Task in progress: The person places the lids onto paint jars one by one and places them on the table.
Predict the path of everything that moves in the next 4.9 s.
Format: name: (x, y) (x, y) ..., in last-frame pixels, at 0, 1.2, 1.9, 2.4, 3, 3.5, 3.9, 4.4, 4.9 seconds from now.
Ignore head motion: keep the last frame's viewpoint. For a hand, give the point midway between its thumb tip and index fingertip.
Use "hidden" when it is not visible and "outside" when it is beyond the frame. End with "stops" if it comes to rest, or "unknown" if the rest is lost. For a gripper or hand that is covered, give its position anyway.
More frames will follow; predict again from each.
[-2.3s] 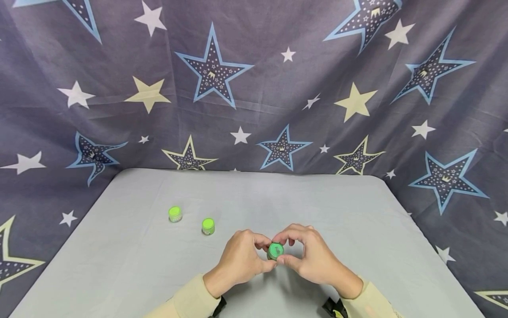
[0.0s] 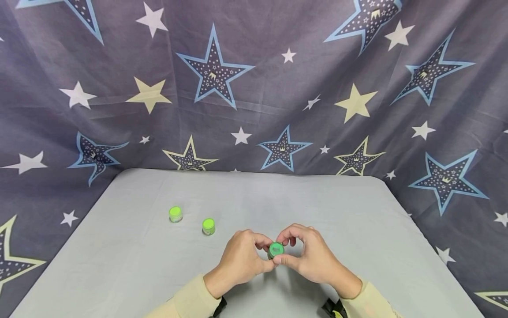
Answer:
small paint jar with dark green lid: (276, 251) (276, 251) (276, 250) (276, 251) (276, 251) (275, 250) (274, 248) (266, 240) (254, 232)
left hand: (271, 255) (271, 256) (270, 256) (272, 255) (271, 255) (271, 255) (271, 253) (261, 245) (249, 237)
right hand: (269, 251) (268, 251) (270, 253) (267, 249) (268, 250) (268, 251) (267, 249) (269, 243) (272, 241)

